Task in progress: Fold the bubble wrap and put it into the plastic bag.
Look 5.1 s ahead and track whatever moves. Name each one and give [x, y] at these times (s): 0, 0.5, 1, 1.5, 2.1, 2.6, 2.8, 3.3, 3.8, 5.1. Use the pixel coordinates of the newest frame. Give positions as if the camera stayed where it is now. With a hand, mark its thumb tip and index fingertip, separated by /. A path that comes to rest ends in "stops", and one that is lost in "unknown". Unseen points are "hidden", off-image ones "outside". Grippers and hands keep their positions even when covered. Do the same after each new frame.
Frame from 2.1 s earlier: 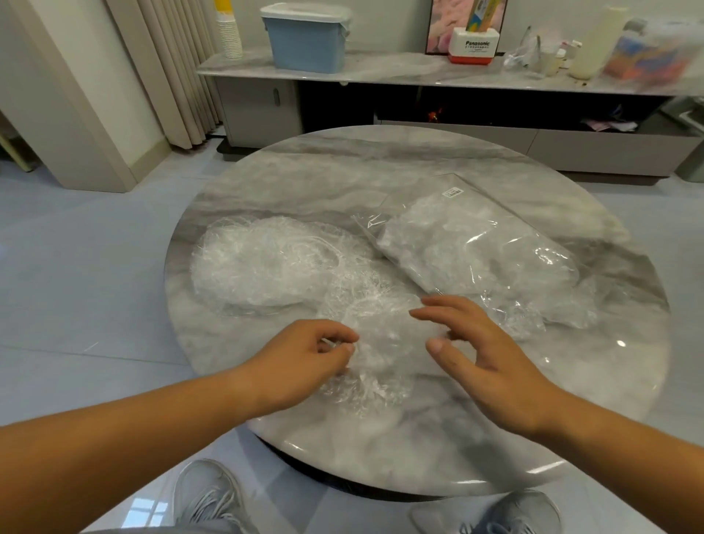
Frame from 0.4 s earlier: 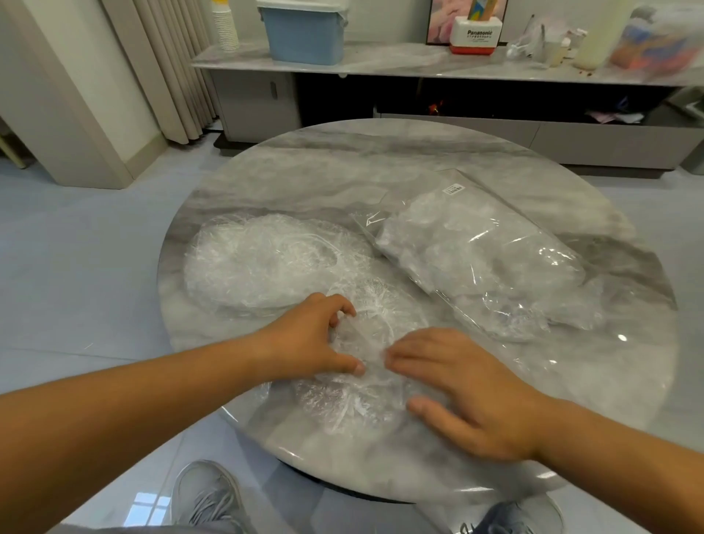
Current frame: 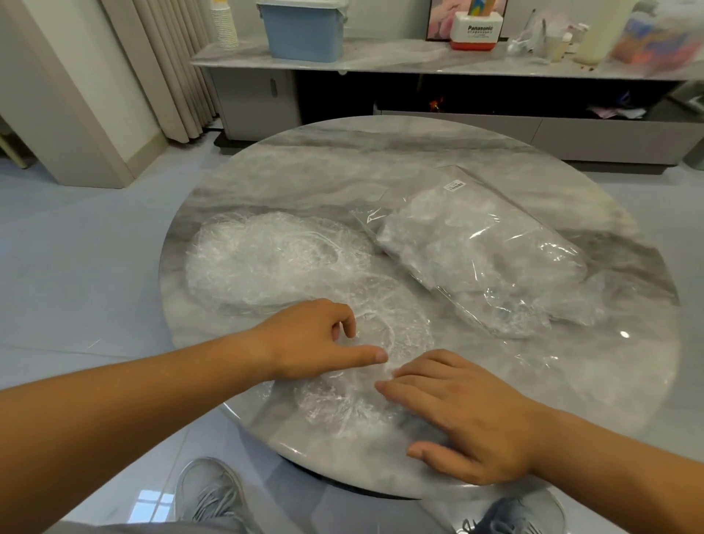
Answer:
clear crinkled plastic wrap: [361, 388] [356, 381] [363, 375] [375, 376] [388, 379] [408, 332] [412, 331] [397, 341] [414, 341] [529, 280]
clear plastic bag with white label: [482, 253] [482, 253] [482, 253] [482, 253] [482, 253] [482, 253] [482, 253] [482, 253] [482, 253] [497, 243]
left hand: [387, 353]/[358, 337] [353, 354]/[332, 348] [372, 352]/[356, 346] [367, 372]/[379, 351] [398, 379]/[392, 348] [412, 336]/[395, 326] [413, 331]/[402, 323] [397, 329]/[428, 347] [419, 335]/[411, 308] [560, 358]/[540, 273]
right hand: [404, 434]/[382, 380] [388, 443]/[376, 403] [381, 437]/[361, 396] [397, 432]/[370, 387] [416, 436]/[398, 410] [451, 315]/[420, 323] [469, 295]/[425, 311] [439, 376]/[412, 337] [447, 322]/[425, 326] [618, 239]/[520, 262]

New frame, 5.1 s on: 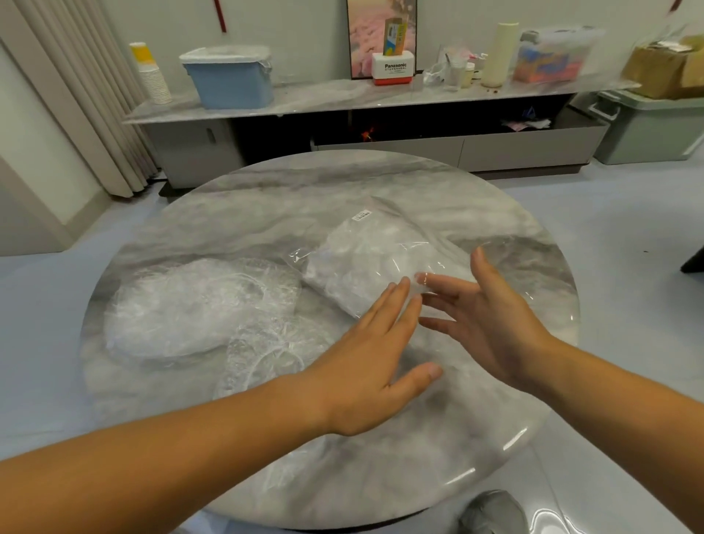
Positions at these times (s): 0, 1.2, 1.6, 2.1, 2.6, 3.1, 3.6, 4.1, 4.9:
clear crinkled plastic wrap: [275, 363] [275, 363] [275, 363] [275, 396] [283, 389] [289, 372] [287, 366] [296, 378] [301, 397]
clear plastic bag with white label: [391, 264] [375, 267] [385, 280] stops
left hand: [439, 365]/[421, 288] [416, 379]/[418, 309] [335, 373]/[341, 327] [241, 460]/[255, 420] [234, 464]/[244, 456] [255, 402]/[263, 381] [267, 393]/[254, 373] [269, 399]/[242, 367] [283, 404]/[266, 359]
right hand: [474, 250]/[414, 279] [457, 222]/[401, 258] [401, 300]/[389, 328] [307, 397]/[314, 373] [307, 468]/[317, 470] [314, 367]/[315, 388] [295, 434]/[288, 405] [298, 456]/[289, 424] [310, 350]/[300, 360]

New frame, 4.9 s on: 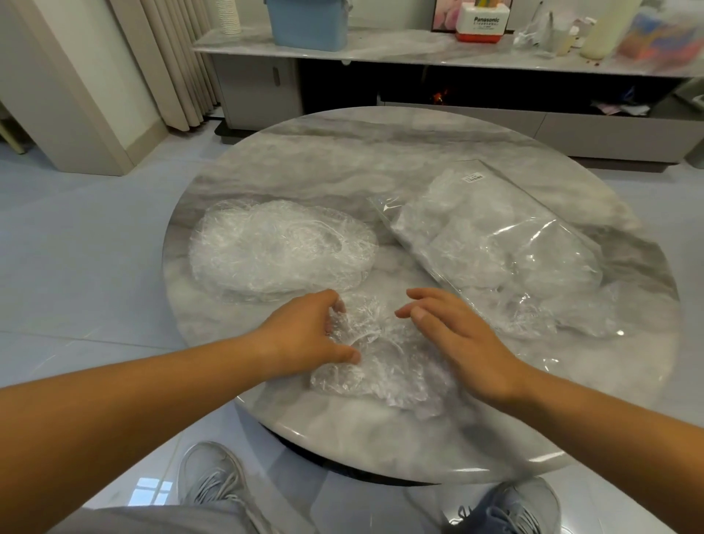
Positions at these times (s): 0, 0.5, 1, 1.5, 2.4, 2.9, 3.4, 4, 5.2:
clear crinkled plastic wrap: [383, 352] [382, 357] [362, 375] [368, 379] [371, 379] [373, 381] [378, 389] [391, 344] [376, 348]
left hand: [366, 356]/[347, 310] [361, 357]/[347, 312] [347, 378]/[353, 311] [351, 367]/[320, 350] [377, 357]/[370, 354] [352, 370]/[382, 346] [391, 377]/[384, 344] [396, 341]/[389, 333] [380, 314]/[402, 339]
right hand: [411, 308]/[392, 316] [407, 285]/[387, 312] [386, 388]/[368, 369] [392, 429]/[369, 381] [383, 436]/[360, 392] [387, 435]/[367, 397] [404, 461]/[387, 419] [424, 326]/[394, 319] [417, 414]/[388, 357]

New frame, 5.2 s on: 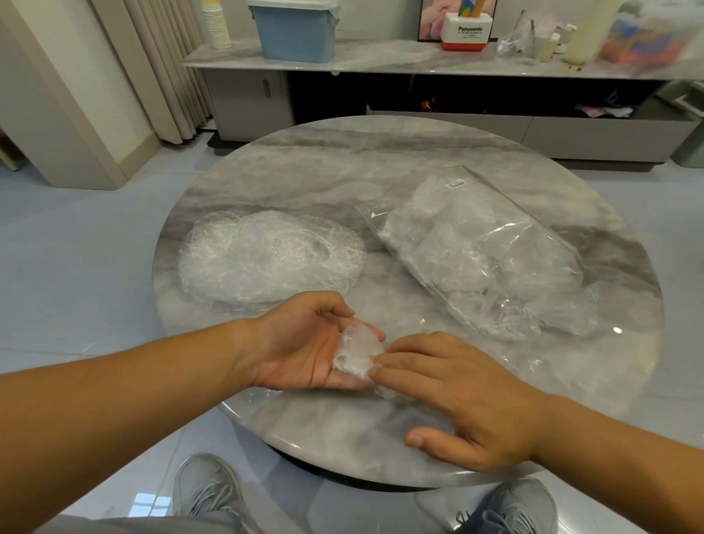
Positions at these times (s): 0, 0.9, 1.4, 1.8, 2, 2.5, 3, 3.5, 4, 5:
clear crinkled plastic wrap: [361, 355] [442, 333] [601, 322] [541, 282] [500, 253] hidden hidden hidden hidden hidden
clear plastic bag with white label: [480, 253] [480, 253] [498, 253] [491, 242] [476, 237] [455, 232] [459, 239] [471, 250] stops
left hand: [364, 320]/[387, 345] [446, 310]/[428, 294] [555, 367]/[540, 326] [550, 363]/[521, 283] [542, 364]/[517, 278] [511, 342]/[490, 270] [516, 354]/[497, 281] [439, 271]/[427, 249] [334, 285]/[328, 280] [344, 409]/[358, 365]
right hand: [400, 418]/[372, 362] [483, 294]/[446, 327] [669, 268]/[585, 312] [613, 246]/[525, 263] [591, 216]/[501, 241] [537, 189]/[465, 218] [559, 191]/[463, 230] [551, 241]/[507, 272] [375, 330]/[349, 333] [397, 397]/[380, 387]

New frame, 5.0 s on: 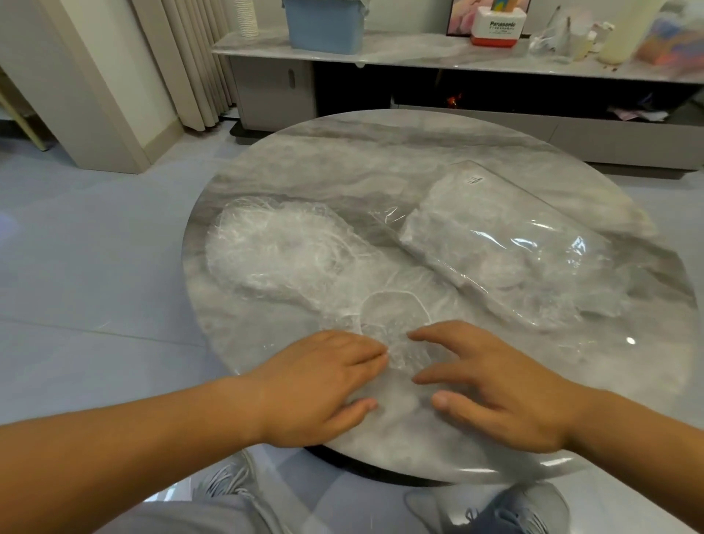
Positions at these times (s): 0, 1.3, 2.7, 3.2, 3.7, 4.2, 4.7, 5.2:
clear crinkled plastic wrap: [394, 314] [401, 334] [405, 352] [399, 373] [390, 374] [381, 367] [401, 374] [405, 382]
left hand: [375, 400]/[386, 358] [380, 336]/[370, 330] [392, 361]/[385, 268] [403, 377]/[398, 316] [366, 361]/[333, 344] [365, 355]/[349, 349] [412, 357]/[410, 356] [382, 364]/[408, 351]
right hand: [431, 392]/[410, 381] [424, 356]/[416, 348] [426, 353]/[403, 338] [418, 429]/[400, 394] [432, 429]/[411, 396] [401, 426]/[385, 401] [406, 428]/[381, 390] [428, 428]/[409, 398]

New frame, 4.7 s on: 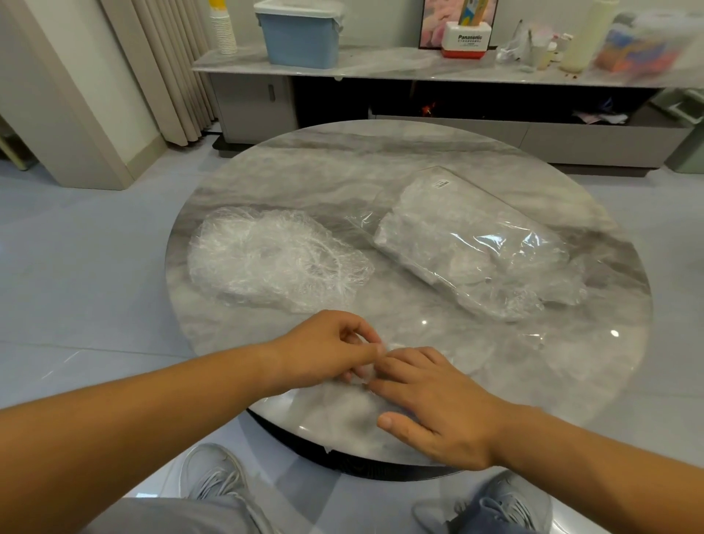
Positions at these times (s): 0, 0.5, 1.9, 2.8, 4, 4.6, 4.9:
clear crinkled plastic wrap: [374, 366] [379, 373] [401, 347] [382, 364] [602, 284] [546, 236] [499, 220]
clear plastic bag with white label: [473, 242] [473, 242] [473, 242] [473, 242] [477, 236] [464, 228] [459, 235]
left hand: [384, 349]/[382, 349] [358, 358]/[383, 345] [397, 353]/[390, 342] [397, 304]/[396, 343] [558, 303]/[550, 289] [555, 321]/[535, 246] [557, 327]/[543, 254]
right hand: [378, 414]/[357, 383] [400, 414]/[383, 389] [434, 301]/[401, 318] [412, 420]/[380, 348] [683, 246]/[606, 283] [639, 221]/[546, 234] [616, 185]/[521, 207]

